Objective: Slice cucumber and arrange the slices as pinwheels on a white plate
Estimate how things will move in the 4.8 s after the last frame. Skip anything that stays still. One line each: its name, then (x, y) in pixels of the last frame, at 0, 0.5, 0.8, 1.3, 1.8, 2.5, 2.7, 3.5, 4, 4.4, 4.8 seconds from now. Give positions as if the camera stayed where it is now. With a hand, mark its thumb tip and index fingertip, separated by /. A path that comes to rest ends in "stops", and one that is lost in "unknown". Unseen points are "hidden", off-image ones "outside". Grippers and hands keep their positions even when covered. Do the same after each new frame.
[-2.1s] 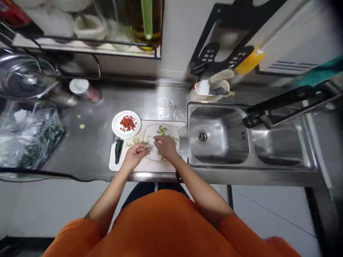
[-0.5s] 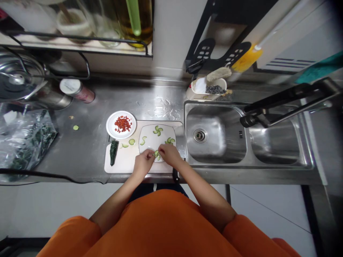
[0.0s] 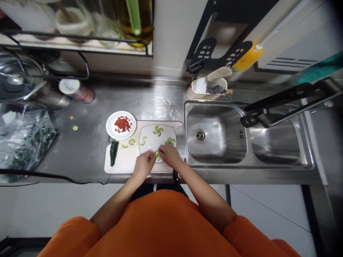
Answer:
left hand: (154, 157)/(156, 156) (154, 157)/(154, 156) (153, 157)/(155, 157) (153, 154)/(160, 152) (153, 156)/(159, 153) (152, 156)/(157, 153) (145, 149)/(147, 145) (141, 143)/(143, 142) (147, 152)/(147, 145) stops
right hand: (160, 151)/(160, 153) (161, 151)/(160, 153) (162, 152)/(161, 154) (163, 157)/(160, 156) (163, 157)/(161, 156) (162, 162)/(160, 161) (163, 161)/(161, 160) (152, 146)/(148, 142) (153, 148)/(148, 142) stops

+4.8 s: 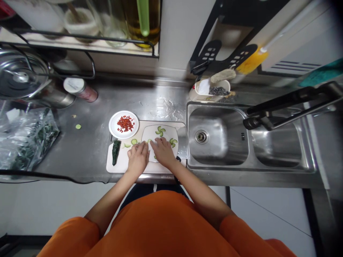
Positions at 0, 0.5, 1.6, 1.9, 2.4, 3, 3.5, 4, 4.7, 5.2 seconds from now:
curved cucumber slice: (134, 141) (134, 142) (148, 149) (150, 151) (149, 151) (147, 144) (148, 143) (147, 142) stops
left hand: (149, 152)/(149, 144) (136, 146)/(137, 141) (148, 150)/(146, 148) (149, 150)/(149, 149) (148, 148)/(147, 147) (145, 142)/(146, 140) (145, 139)/(148, 140) (145, 139)/(148, 138) (136, 139)/(137, 137) (126, 144)/(127, 142)
right hand: (157, 149)/(151, 141) (158, 149)/(152, 141) (152, 148)/(150, 145) (152, 150)/(151, 150) (151, 151)/(150, 152) (151, 146)/(149, 146) (152, 143)/(151, 143) (153, 143)/(152, 140) (153, 149)/(150, 147) (175, 158)/(172, 157)

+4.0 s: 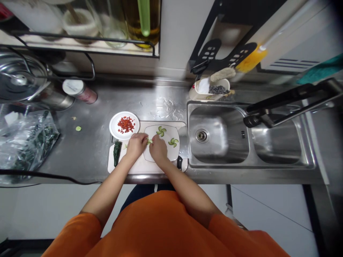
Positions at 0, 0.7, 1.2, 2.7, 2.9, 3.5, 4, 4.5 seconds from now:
small red pepper piece: hidden hidden hidden hidden (127, 133) (147, 143) stops
left hand: (146, 139)/(149, 138) (137, 140)/(138, 137) (127, 146)/(128, 143) (124, 131)/(126, 132) (126, 134)/(127, 134) (148, 144)/(148, 145) stops
right hand: (154, 143)/(153, 140) (154, 149)/(151, 147) (176, 158)/(173, 156) (174, 160)/(172, 157) stops

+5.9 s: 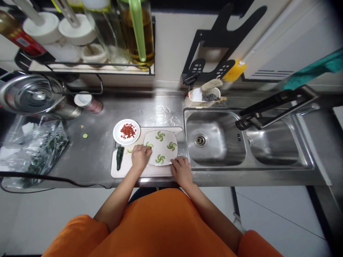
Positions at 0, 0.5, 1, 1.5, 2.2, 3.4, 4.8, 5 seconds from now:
small red pepper piece: hidden hidden hidden hidden (124, 134) (160, 136) stops
left hand: (150, 149)/(149, 150) (148, 147)/(148, 150) (148, 147)/(148, 150) (146, 148)/(146, 149) (127, 137)/(126, 135) (158, 136)/(159, 136) stops
right hand: (173, 165)/(171, 161) (173, 165)/(171, 161) (173, 165)/(171, 161) (173, 165)/(171, 161) (173, 165)/(171, 161) (166, 139)/(164, 137) (164, 135)/(163, 136) (164, 136)/(163, 136)

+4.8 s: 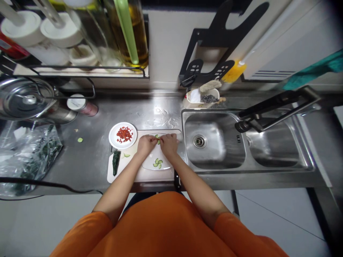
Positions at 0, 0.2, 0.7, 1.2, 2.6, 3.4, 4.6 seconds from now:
small red pepper piece: hidden hidden hidden hidden (124, 140) (161, 152) (170, 149)
left hand: (157, 139)/(157, 140) (157, 139)/(157, 141) (157, 139)/(158, 140) (154, 139)/(155, 137) (124, 142)/(124, 141) (160, 153)/(160, 152) (169, 148)/(170, 148)
right hand: (162, 139)/(161, 140) (162, 139)/(161, 139) (161, 139)/(160, 140) (162, 139)/(161, 140) (163, 152)/(162, 153) (164, 152)/(162, 154) (172, 151)/(172, 152)

